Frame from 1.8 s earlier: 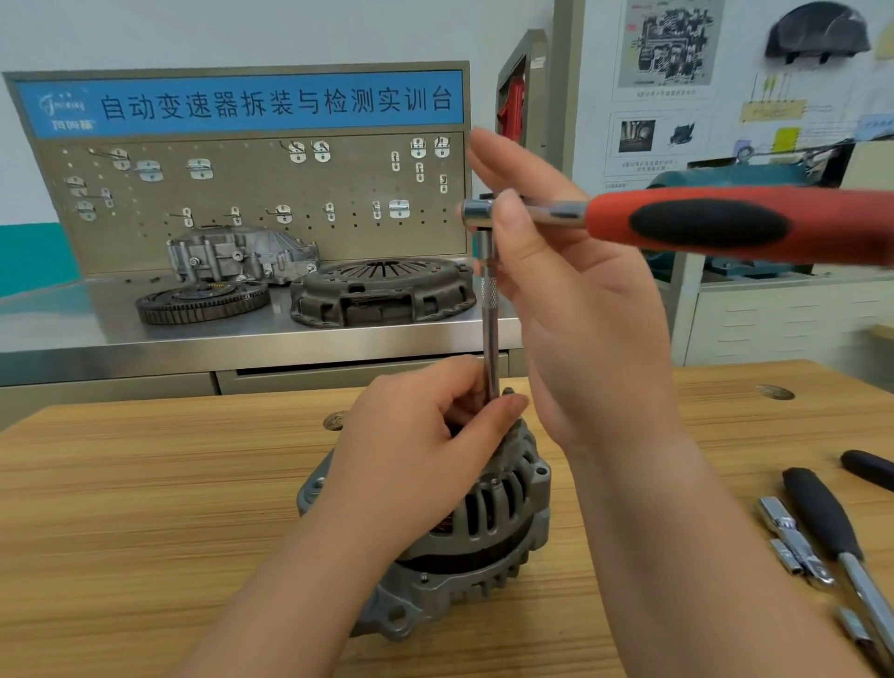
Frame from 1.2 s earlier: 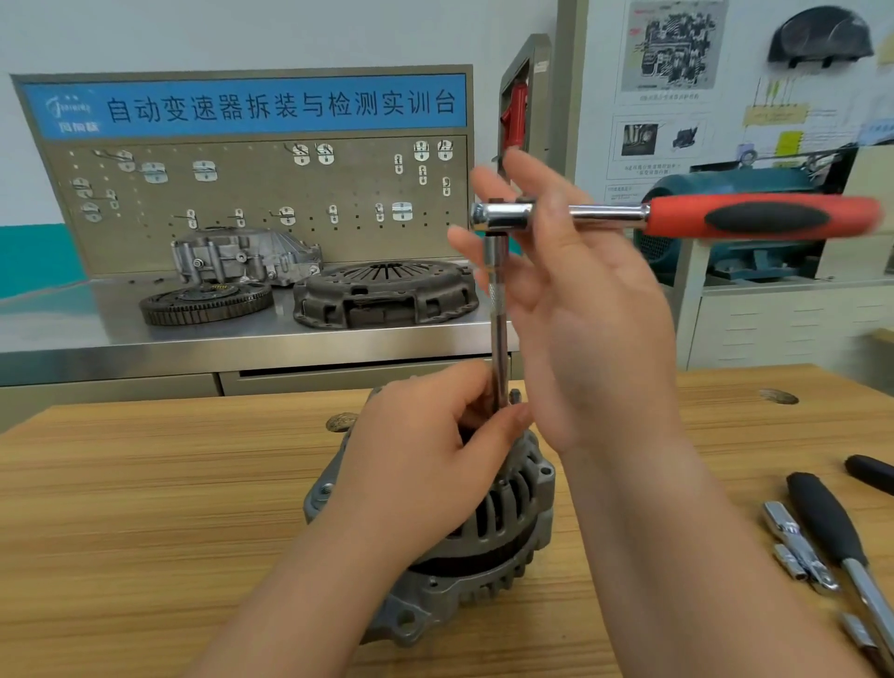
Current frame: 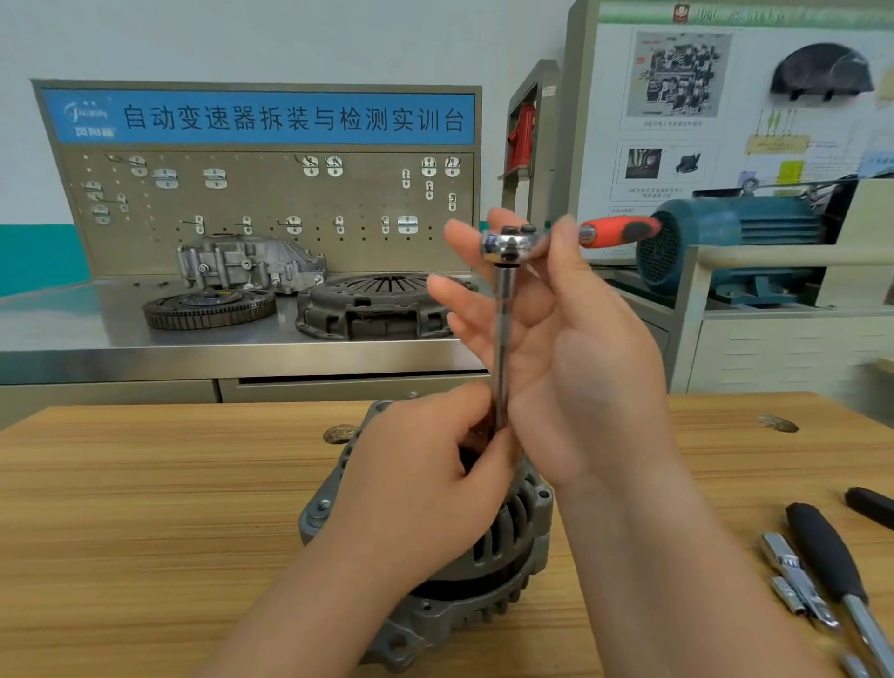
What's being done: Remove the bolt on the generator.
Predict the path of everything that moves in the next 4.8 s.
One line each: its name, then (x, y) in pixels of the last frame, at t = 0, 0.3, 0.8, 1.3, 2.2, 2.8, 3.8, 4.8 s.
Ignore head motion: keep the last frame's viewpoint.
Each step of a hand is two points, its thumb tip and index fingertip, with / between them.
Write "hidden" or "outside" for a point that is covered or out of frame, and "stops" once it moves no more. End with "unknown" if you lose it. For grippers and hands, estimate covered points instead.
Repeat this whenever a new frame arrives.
red-handled ratchet wrench with extension: (542, 240) (586, 245) (584, 251) (576, 253) (581, 253) stops
left hand: (525, 426)/(506, 453) (527, 425)/(502, 444) (527, 417)/(519, 431) (526, 415)/(514, 436) (528, 409)/(500, 445) stops
right hand: (554, 221)/(482, 213) (515, 227)/(490, 187) (515, 234)/(500, 185) (508, 237)/(498, 180) (504, 239)/(495, 194) (518, 234)/(501, 184) (511, 237)/(491, 192) (506, 244)/(489, 195)

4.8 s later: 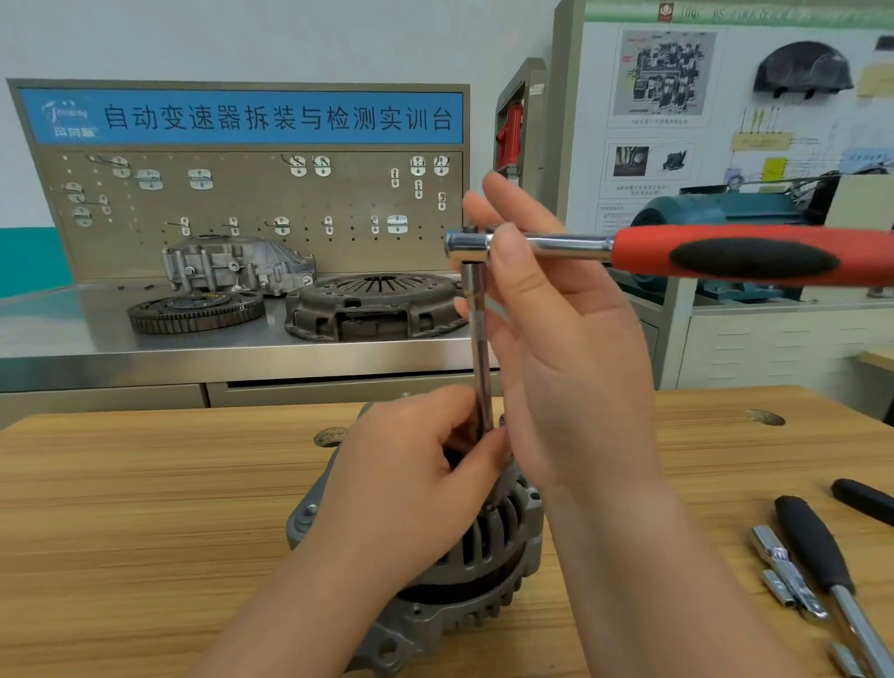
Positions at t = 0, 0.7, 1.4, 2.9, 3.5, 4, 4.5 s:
right hand: (493, 244)/(475, 194) (516, 221)/(484, 187) (535, 226)/(488, 203) (542, 223)/(487, 201) (534, 218)/(483, 201) (548, 223)/(486, 205) (535, 221)/(477, 199)

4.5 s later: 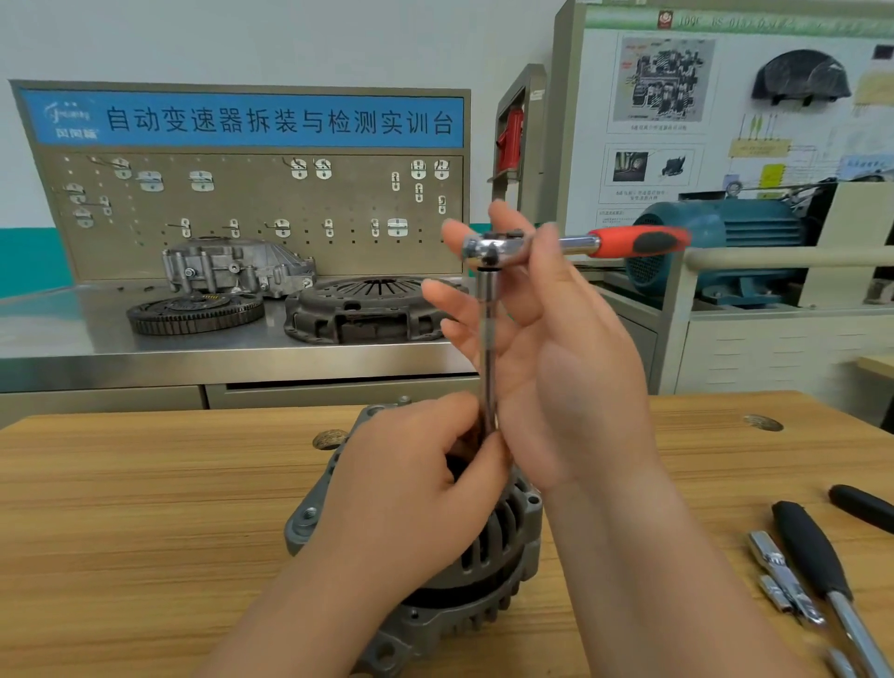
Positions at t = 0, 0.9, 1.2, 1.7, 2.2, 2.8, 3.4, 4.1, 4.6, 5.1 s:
red-handled ratchet wrench with extension: (570, 245) (583, 250) (568, 264) (567, 265) (569, 265) (575, 261) (590, 253) (574, 250) (578, 249) (582, 249)
left hand: (513, 428)/(482, 466) (523, 435)/(493, 459) (517, 415)/(499, 443) (517, 432)/(499, 451) (514, 431)/(503, 451) (520, 423)/(491, 456) stops
right hand: (535, 227)/(477, 204) (540, 222)/(483, 204) (494, 243)/(482, 191) (493, 246)/(482, 188) (494, 248)/(480, 187) (503, 240)/(485, 184) (525, 225)/(489, 191) (535, 228)/(480, 209) (549, 227)/(482, 213) (554, 235)/(480, 215)

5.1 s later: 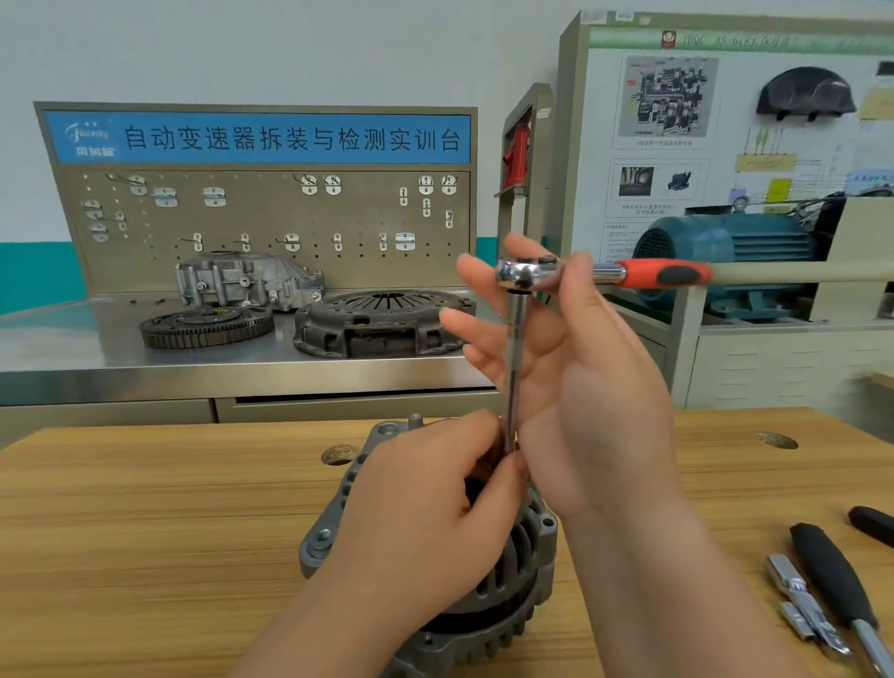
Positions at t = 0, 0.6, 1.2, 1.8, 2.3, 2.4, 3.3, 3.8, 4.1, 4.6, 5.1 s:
red-handled ratchet wrench with extension: (598, 274) (591, 270) (596, 284) (578, 287) (571, 289) (600, 280) (583, 291) (590, 284) (603, 274) stops
right hand: (572, 262)/(496, 240) (532, 249)/(495, 230) (519, 270)/(503, 215) (508, 272)/(494, 212) (504, 273)/(499, 213) (533, 262)/(503, 213) (512, 276)/(498, 215) (512, 274)/(486, 218) (573, 262)/(501, 232) (569, 252)/(503, 232) (569, 244)/(488, 234)

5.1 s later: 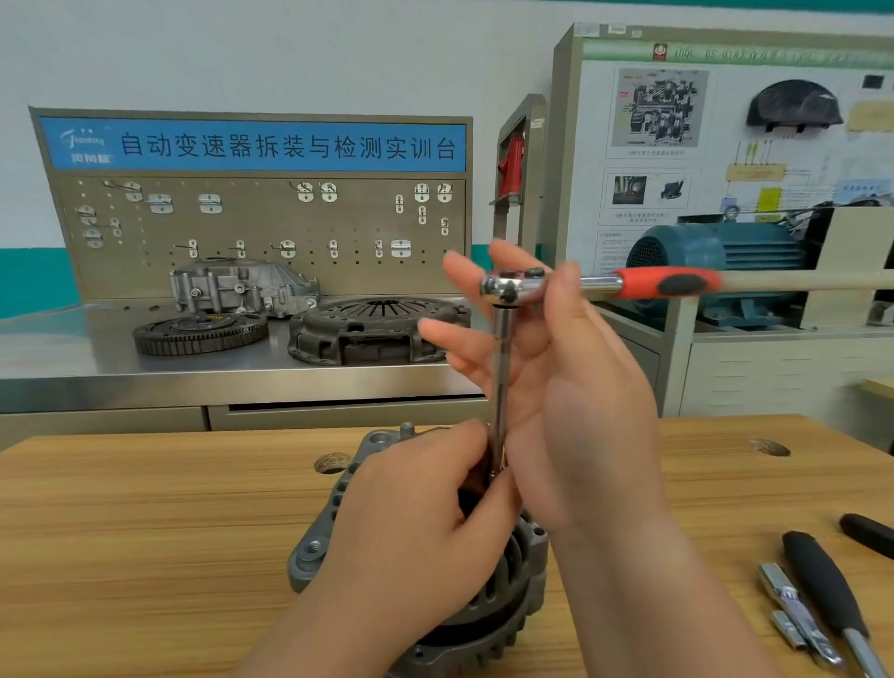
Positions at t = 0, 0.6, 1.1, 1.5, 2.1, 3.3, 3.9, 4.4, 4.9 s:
red-handled ratchet wrench with extension: (590, 284) (583, 283) (549, 283) (591, 285) (558, 286) (577, 289) (561, 308) (538, 314) (551, 309)
right hand: (555, 257)/(476, 245) (551, 256)/(477, 249) (563, 272)/(470, 257) (555, 257)/(482, 241) (573, 268)/(474, 259) (499, 273)/(473, 232) (480, 281)/(474, 221) (468, 290)/(474, 218) (474, 289)/(470, 224)

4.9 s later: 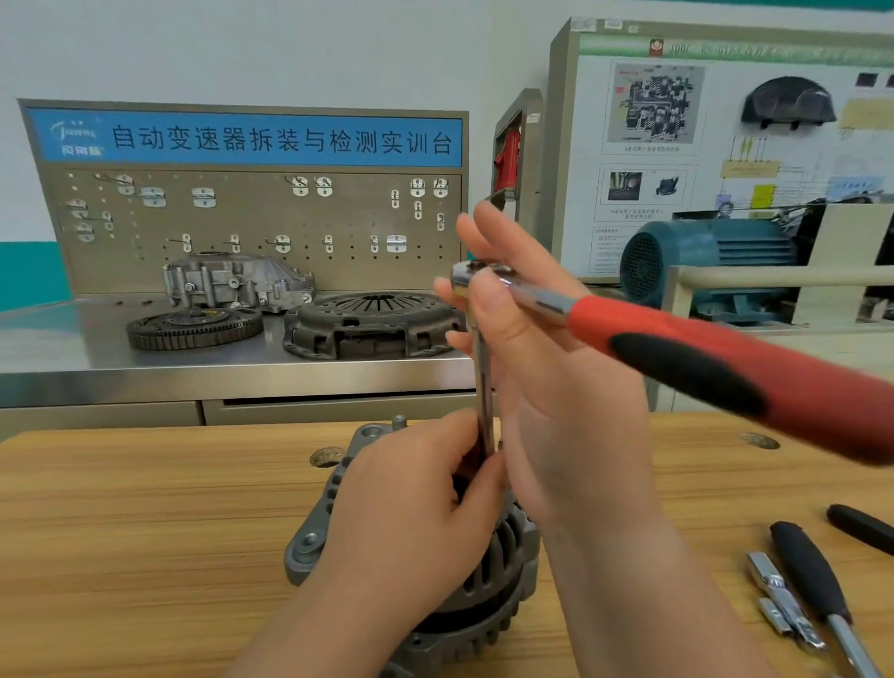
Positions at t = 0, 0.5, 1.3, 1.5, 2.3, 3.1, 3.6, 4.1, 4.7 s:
red-handled ratchet wrench with extension: (543, 299) (541, 300) (571, 277) (567, 291) (570, 276) (462, 212) (461, 215) (474, 212) (555, 219)
small silver bolt: hidden hidden hidden hidden hidden (473, 514) (490, 490) (613, 547) (654, 651)
left hand: (516, 455)/(493, 477) (514, 455)/(490, 479) (516, 446)/(496, 472) (519, 453)/(494, 477) (505, 437)/(498, 459) (436, 390)/(455, 399) (443, 394)/(459, 401) (449, 395)/(471, 401) (510, 429)/(538, 441)
right hand: (467, 279)/(463, 214) (464, 278)/(467, 214) (509, 255)/(477, 225) (491, 272)/(475, 222) (533, 246)/(479, 250) (457, 492)/(472, 490) (480, 462)/(489, 470) (589, 519)/(608, 534) (601, 521)/(601, 542)

